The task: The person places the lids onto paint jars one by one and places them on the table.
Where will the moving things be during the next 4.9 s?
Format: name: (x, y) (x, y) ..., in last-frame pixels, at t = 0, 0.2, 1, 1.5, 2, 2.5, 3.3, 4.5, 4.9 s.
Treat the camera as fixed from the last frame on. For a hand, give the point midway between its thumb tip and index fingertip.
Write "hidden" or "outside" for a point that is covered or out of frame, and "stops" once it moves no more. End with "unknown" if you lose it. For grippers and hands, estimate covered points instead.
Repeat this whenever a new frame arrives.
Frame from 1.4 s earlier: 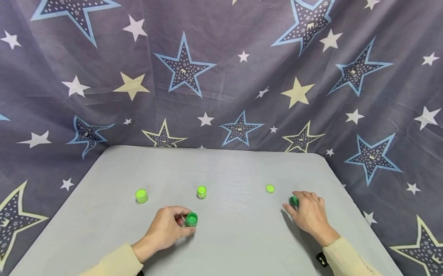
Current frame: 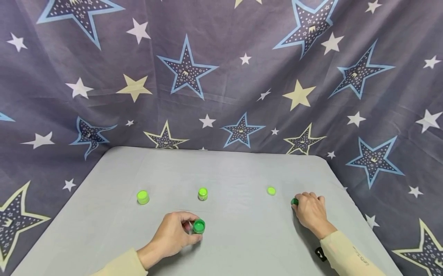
dark green paint jar: (199, 227) (199, 227) (205, 228) (209, 227) (215, 227) (219, 226) (224, 227) (229, 228) (228, 230)
dark green lid: (295, 202) (295, 203) (291, 205) (283, 208) (275, 211) (269, 213) (258, 215) (240, 222) (234, 225)
left hand: (197, 230) (198, 230) (203, 230) (208, 231) (213, 230) (217, 229) (222, 230) (227, 231) (227, 231)
right hand: (288, 204) (288, 204) (283, 205) (275, 208) (267, 211) (260, 212) (249, 214) (231, 221) (226, 224)

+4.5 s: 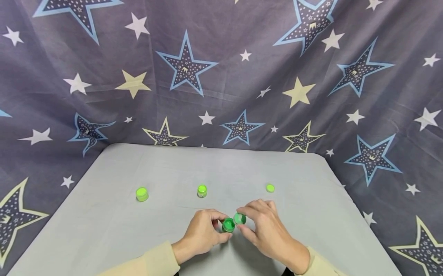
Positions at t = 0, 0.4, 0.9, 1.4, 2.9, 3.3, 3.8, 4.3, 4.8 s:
dark green lid: (239, 219) (234, 222) stops
right hand: (230, 218) (225, 221) (222, 223) (222, 224) stops

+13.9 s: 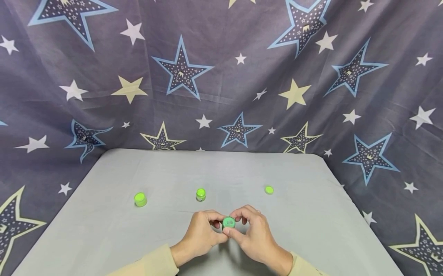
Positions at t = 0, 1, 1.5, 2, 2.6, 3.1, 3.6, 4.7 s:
dark green paint jar: (227, 228) (226, 226) (215, 223) (193, 215) (170, 211) (162, 213) (156, 215) hidden
dark green lid: (228, 222) (228, 221) (216, 217) (193, 210) (170, 206) (160, 210) (154, 211) (153, 211)
left hand: (225, 228) (224, 226) (214, 221) (191, 214) (169, 209) (159, 214) (153, 216) (183, 202)
right hand: (222, 225) (220, 222) (223, 218) (227, 217) (241, 214) (252, 212) (259, 212) (268, 215)

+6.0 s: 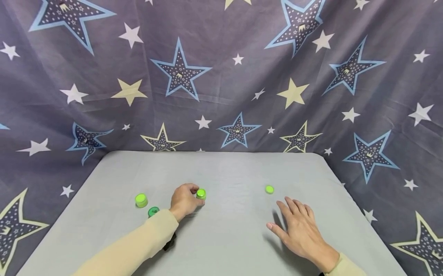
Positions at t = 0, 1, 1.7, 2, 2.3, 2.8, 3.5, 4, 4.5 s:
lime green paint jar: (201, 195) (200, 195) (204, 202) (208, 206) (208, 210) (212, 215) (214, 216) stops
lime green lid: (269, 189) (269, 189) (269, 189) (269, 189) (269, 189) (269, 189) (268, 189) (266, 191) (255, 198)
left hand: (197, 194) (197, 196) (202, 204) (205, 208) (206, 212) (210, 217) (212, 219) stops
right hand: (266, 212) (261, 201) (258, 191) (258, 189) (259, 188) (261, 188) (263, 191) (260, 196) (247, 200)

